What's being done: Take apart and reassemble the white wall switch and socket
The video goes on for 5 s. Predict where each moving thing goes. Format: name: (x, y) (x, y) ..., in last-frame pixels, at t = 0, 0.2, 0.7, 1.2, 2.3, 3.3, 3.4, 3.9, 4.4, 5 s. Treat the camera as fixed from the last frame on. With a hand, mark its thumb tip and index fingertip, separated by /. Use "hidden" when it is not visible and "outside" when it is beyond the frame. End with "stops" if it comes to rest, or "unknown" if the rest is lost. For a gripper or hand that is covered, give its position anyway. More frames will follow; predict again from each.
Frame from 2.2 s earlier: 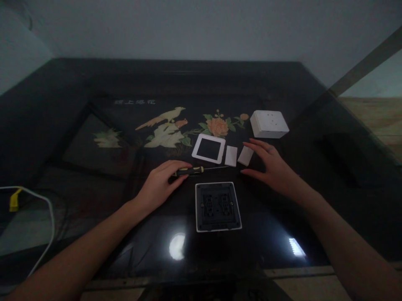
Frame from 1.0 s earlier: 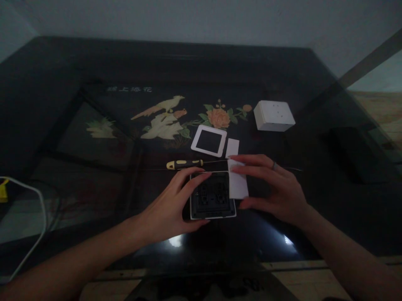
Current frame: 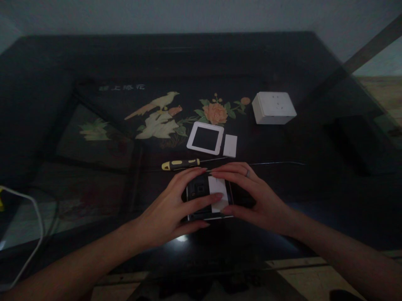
left hand: (204, 218)/(220, 197) (204, 217)/(220, 197) (204, 216)/(220, 197) (204, 216)/(219, 196) (204, 216)/(219, 196) (203, 214)/(219, 196) (203, 214)/(219, 196) (205, 212)/(220, 195) (203, 214)/(217, 190) (203, 214)/(216, 188)

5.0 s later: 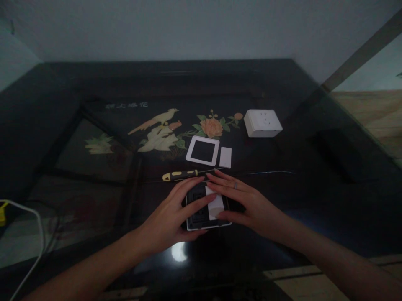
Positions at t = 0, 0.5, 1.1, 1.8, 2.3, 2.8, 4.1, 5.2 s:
white switch rocker: (225, 157) (225, 157) (229, 157) (202, 178) (200, 202) stops
left hand: (202, 224)/(213, 197) (196, 209)/(203, 184) (210, 175)/(218, 151) (204, 194)/(208, 162) (197, 217)/(205, 184) (199, 204)/(203, 186) (202, 195)/(202, 186) (205, 215)/(207, 184)
right hand: (216, 214)/(204, 186) (230, 168)/(224, 150) (230, 168)/(229, 150) (230, 190)/(231, 170) (220, 197)/(211, 184) (221, 196)/(211, 185) (217, 201)/(208, 184) (215, 219)/(208, 187)

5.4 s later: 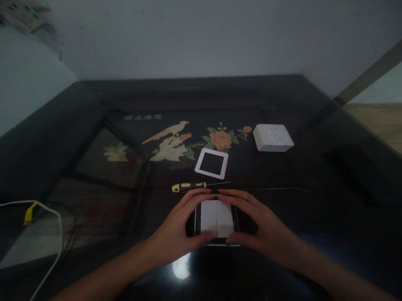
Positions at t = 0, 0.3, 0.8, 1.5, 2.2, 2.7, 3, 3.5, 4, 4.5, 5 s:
white square switch frame: (212, 163) (212, 163) (212, 163) (217, 188) (219, 191) (219, 219) stops
left hand: (211, 233)/(215, 198) (201, 208)/(209, 198) (201, 176)/(207, 149) (202, 179)/(204, 166) (209, 214)/(206, 168) (205, 244)/(214, 195) (203, 248)/(211, 195) (205, 250)/(211, 195) (207, 252)/(213, 194) (203, 237)/(209, 193) (202, 239)/(210, 194)
right hand: (224, 236)/(217, 199) (239, 190)/(232, 178) (218, 178)/(214, 155) (240, 184)/(229, 195) (240, 201)/(237, 172) (236, 245)/(227, 207) (233, 241)/(224, 207) (234, 241)/(224, 205) (232, 248)/(225, 203) (230, 241)/(225, 195) (230, 240)/(224, 194)

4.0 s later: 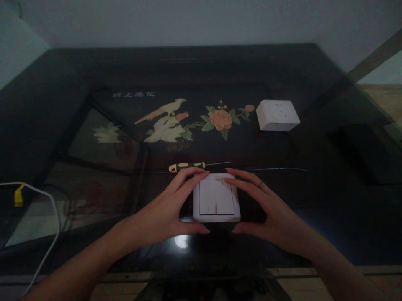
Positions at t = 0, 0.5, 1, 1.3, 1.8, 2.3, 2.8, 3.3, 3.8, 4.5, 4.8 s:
left hand: (206, 228)/(212, 174) (202, 214)/(208, 173) (200, 216)/(209, 173) (201, 216)/(207, 173) (202, 217)/(207, 173) (203, 220)/(206, 173) (202, 217)/(205, 173) (203, 217)/(205, 173) (205, 215)/(206, 172) (199, 211)/(205, 171) (198, 185)/(207, 173)
right hand: (230, 223)/(224, 181) (229, 217)/(225, 174) (229, 216)/(223, 174) (229, 217)/(224, 174) (230, 180)/(231, 183) (260, 156)/(262, 164) (227, 223)/(221, 176) (228, 217)/(220, 175) (225, 215)/(218, 175) (227, 218)/(221, 173) (233, 183)/(219, 173)

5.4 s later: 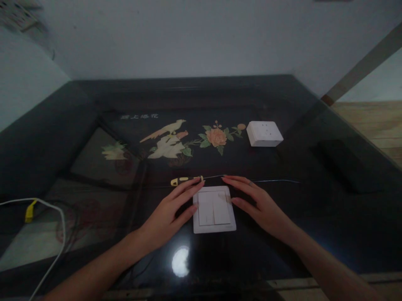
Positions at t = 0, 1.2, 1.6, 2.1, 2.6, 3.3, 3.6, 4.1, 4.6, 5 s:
square switch base with dark interior: (214, 210) (270, 167) (275, 163) (274, 162) (276, 160) (275, 159) (274, 159) (276, 159) (284, 159) (282, 159)
white switch rocker: (221, 207) (272, 167) (277, 164) (277, 163) (279, 161) (277, 160) (277, 160) (279, 160) (288, 160) (286, 159)
white switch rocker: (206, 208) (271, 158) (276, 155) (274, 155) (277, 153) (275, 152) (274, 152) (276, 152) (283, 152) (283, 151)
white square switch frame: (214, 209) (271, 164) (277, 160) (276, 160) (278, 158) (276, 157) (276, 157) (278, 157) (285, 157) (284, 156)
yellow and black screwdriver: (192, 179) (195, 179) (201, 175) (236, 156) (251, 158) (251, 154) (251, 156) (251, 156) (255, 165) hidden
left hand: (196, 204)/(206, 185) (184, 180)/(190, 178) (191, 179)/(198, 175) (241, 154)/(242, 151) (257, 156)/(253, 154) (263, 167)/(254, 142) (264, 169)/(257, 142) (264, 168)/(255, 142) (270, 172)/(271, 149) (271, 172)/(276, 151)
right hand: (230, 199)/(220, 182) (281, 181)/(272, 152) (283, 176)/(278, 149) (270, 176)/(269, 146) (274, 174)/(271, 143) (284, 148)/(278, 135) (283, 148)/(278, 134) (288, 145)/(281, 133) (286, 156)/(279, 144) (283, 160)/(277, 144)

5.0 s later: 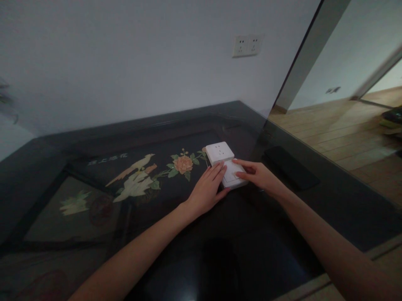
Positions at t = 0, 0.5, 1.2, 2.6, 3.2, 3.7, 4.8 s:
left hand: (229, 188)/(228, 168) (228, 188)/(227, 167) (224, 186)/(220, 167) (219, 193)/(214, 171) (183, 205)/(190, 206) (178, 256)/(166, 258) (176, 251)/(166, 257)
right hand: (235, 174)/(230, 161) (235, 174)/(231, 160) (237, 170)/(233, 158) (234, 172)/(232, 158) (243, 163)/(239, 157) (175, 245)/(192, 252) (180, 247)/(192, 248)

